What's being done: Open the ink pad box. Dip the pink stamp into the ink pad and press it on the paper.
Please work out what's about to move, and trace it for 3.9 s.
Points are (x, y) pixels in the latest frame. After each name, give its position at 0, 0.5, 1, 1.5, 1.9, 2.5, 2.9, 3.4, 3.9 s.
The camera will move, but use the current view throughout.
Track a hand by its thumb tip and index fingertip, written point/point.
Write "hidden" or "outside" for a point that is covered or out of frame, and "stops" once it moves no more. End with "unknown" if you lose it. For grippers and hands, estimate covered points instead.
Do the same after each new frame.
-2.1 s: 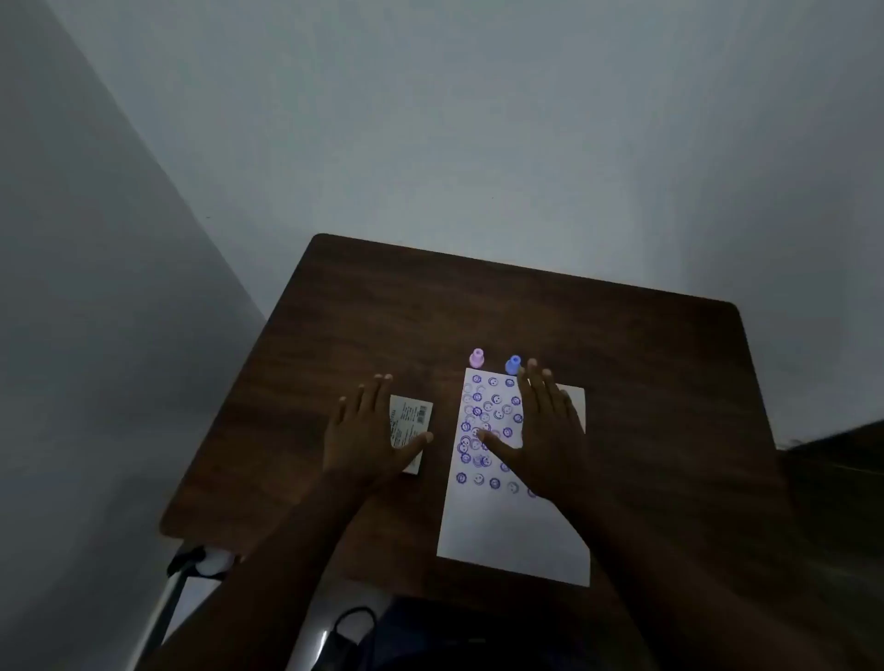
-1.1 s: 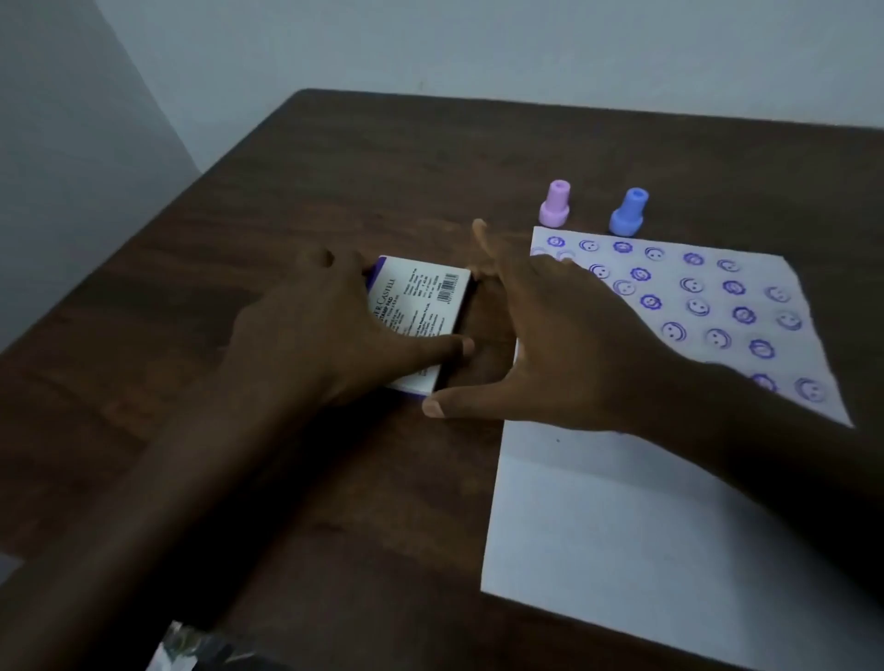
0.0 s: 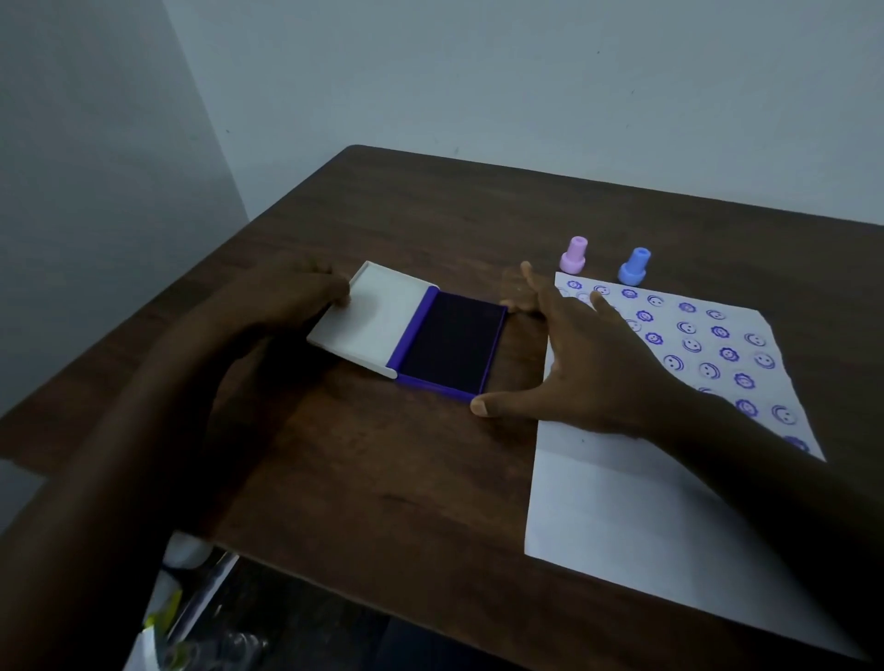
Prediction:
pink stamp: (575, 253) (575, 253) (575, 253) (539, 227) (450, 256) (464, 327) (462, 326) (463, 327) (595, 240)
pink stamp cap: (572, 266) (572, 266) (551, 254) (526, 240) (432, 260) (391, 252) (397, 258) (403, 262) (420, 276)
left hand: (344, 291)/(349, 304) (358, 308)/(351, 295) (386, 295)/(366, 288) (409, 291)/(411, 268) (428, 301)/(426, 237) (398, 279)/(390, 235) (402, 282)/(393, 240) (406, 290)/(400, 248) (424, 304)/(423, 259)
right hand: (477, 399)/(522, 260) (481, 397)/(523, 259) (540, 247)/(570, 194) (522, 232)/(530, 232) (453, 260)/(445, 254) (455, 331)/(457, 319) (451, 333)/(453, 324) (451, 334)/(452, 322) (592, 244)/(594, 226)

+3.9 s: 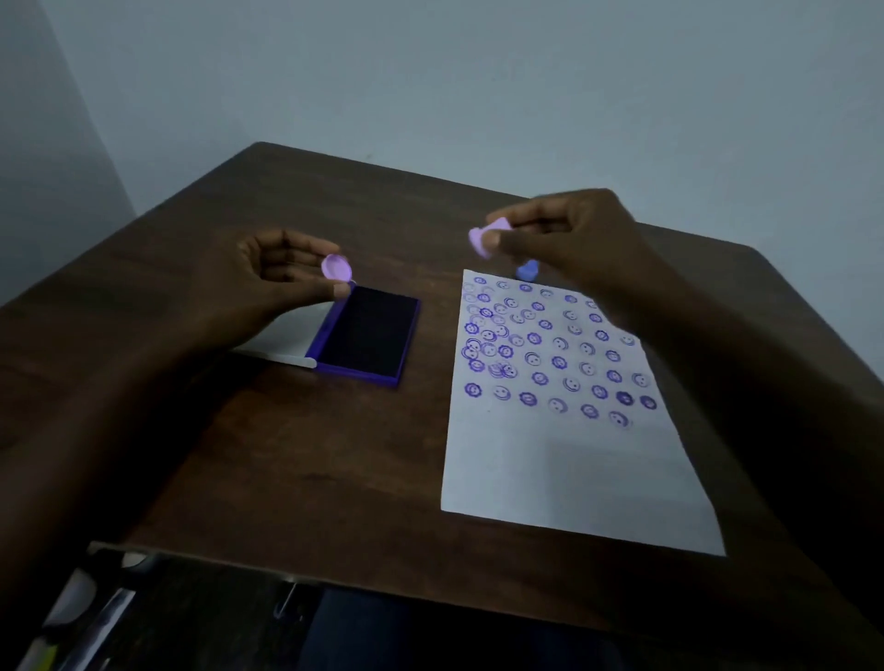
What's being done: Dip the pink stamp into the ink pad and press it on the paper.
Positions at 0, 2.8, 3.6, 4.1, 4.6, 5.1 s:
pink stamp: (489, 235) (691, 387) (471, 311) (462, 314) (450, 311) (484, 246)
pink stamp cap: (336, 268) (441, 299) (442, 314) (439, 314) (437, 311) (469, 249)
left hand: (340, 293)/(338, 252) (429, 329)/(443, 281) (438, 348)/(443, 302) (445, 342)/(452, 298) (452, 334)/(449, 299) (435, 307)/(431, 257)
right hand: (487, 238)/(488, 224) (680, 387)/(680, 374) (477, 328)/(482, 297) (468, 324)/(471, 300) (467, 308)/(461, 305) (477, 248)/(492, 240)

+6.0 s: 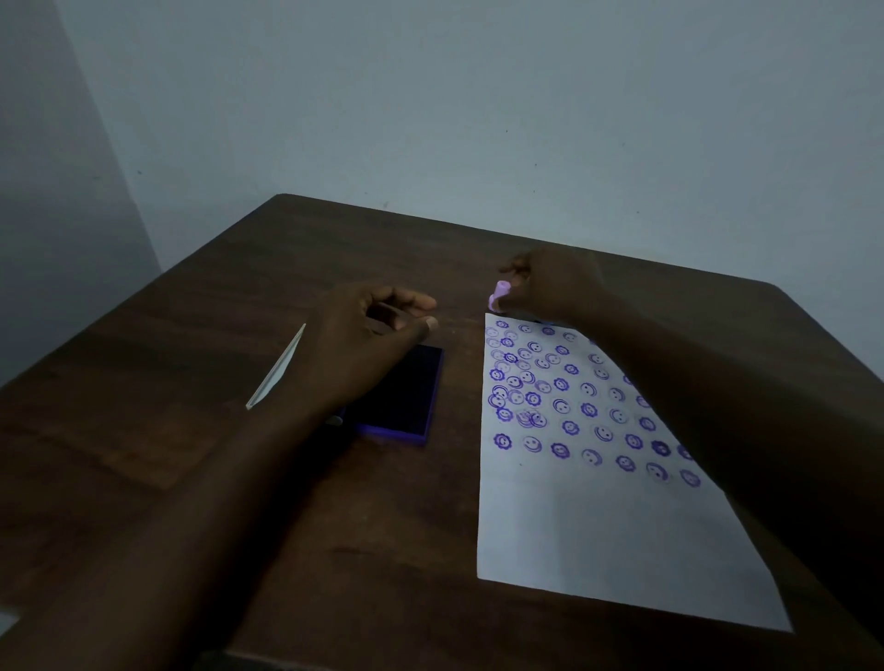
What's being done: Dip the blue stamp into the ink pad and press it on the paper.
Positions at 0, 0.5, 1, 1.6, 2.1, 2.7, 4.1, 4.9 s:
blue stamp: (552, 309) (551, 306) (470, 299) (443, 324) (394, 381) (395, 377) (504, 458) (503, 461)
blue stamp cap: (548, 318) (547, 317) (460, 299) (399, 284) (374, 280) (381, 281) (422, 308) (429, 316)
left hand: (434, 315)/(434, 307) (431, 316)/(430, 309) (445, 334)/(441, 279) (408, 308)/(397, 260) (383, 304)/(377, 264) (389, 302)/(385, 263) (416, 329)/(425, 289) (423, 338)/(434, 298)
right hand: (497, 294)/(500, 278) (544, 316)/(548, 313) (483, 290)/(471, 298) (453, 320)/(447, 309) (394, 378)/(397, 367) (387, 382)/(394, 373) (497, 455)/(499, 416) (494, 468)/(494, 439)

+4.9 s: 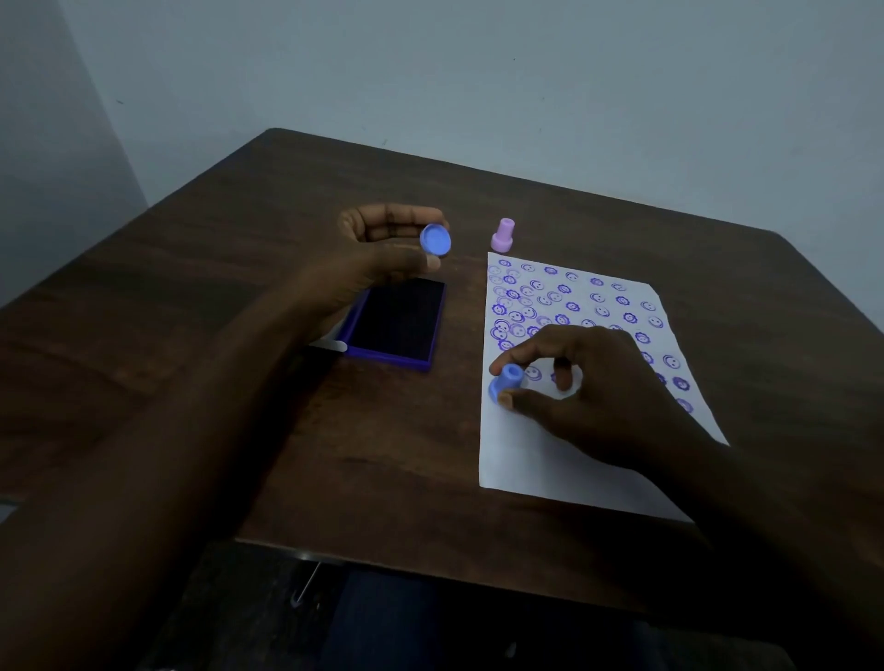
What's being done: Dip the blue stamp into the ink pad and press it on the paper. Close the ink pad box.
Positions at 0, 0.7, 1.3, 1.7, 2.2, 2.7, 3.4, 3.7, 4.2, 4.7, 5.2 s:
purple ink pad box with white lid: (376, 321) (376, 321) (376, 321) (376, 321) (376, 321) (376, 321) (376, 321) (376, 321) (356, 303) (389, 302) (406, 317)
blue stamp: (507, 382) (530, 325) (487, 268) (486, 270) (535, 227) (565, 227) (556, 245) stops
blue stamp cap: (435, 241) (447, 251) (458, 273) (462, 272) (515, 229) (557, 238) (553, 255) stops
left hand: (428, 267)/(440, 224) (440, 281)/(458, 234) (450, 302)/(464, 254) (452, 303)/(470, 256) (455, 282)/(463, 222) (390, 228)/(398, 212) (371, 231)/(378, 224) (319, 248)/(320, 255) (299, 240)/(297, 243) (425, 241)/(398, 235) (449, 290)/(406, 263)
right hand: (497, 391)/(497, 366) (519, 338)/(521, 309) (492, 280)/(495, 246) (486, 288)/(490, 252) (531, 239)/(539, 213) (564, 233)/(559, 233) (555, 251)/(563, 225) (506, 249)/(524, 205) (410, 362)/(440, 246) (412, 366)/(462, 231) (418, 375)/(472, 231)

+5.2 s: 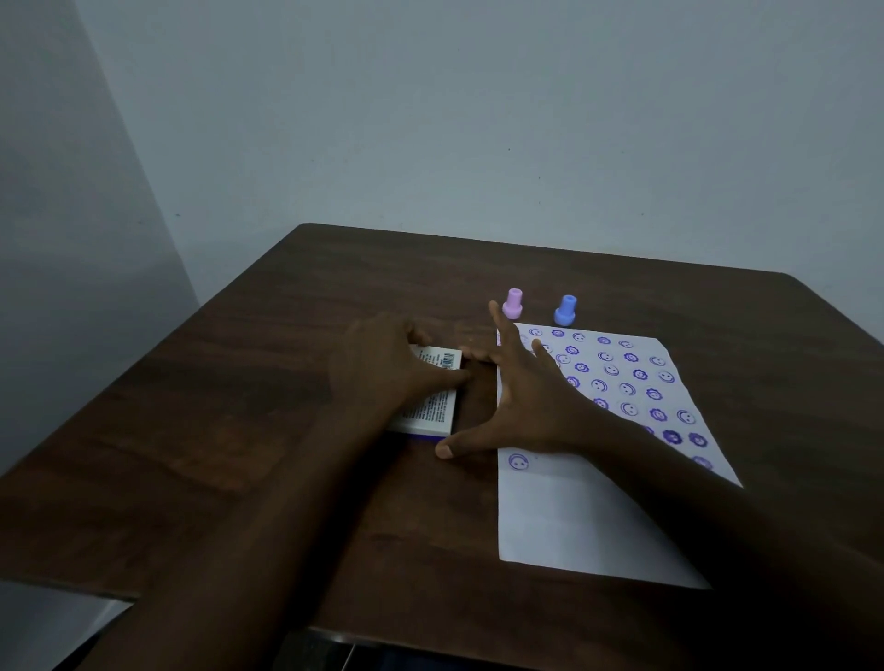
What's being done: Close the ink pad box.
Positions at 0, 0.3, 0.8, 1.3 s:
left hand: (464, 362)/(424, 339) (463, 361)/(422, 354) (452, 359)/(421, 343) (466, 346)/(440, 308)
right hand: (439, 449)/(481, 308) (439, 443)/(485, 301) (442, 441)/(472, 319) (525, 326)/(549, 283)

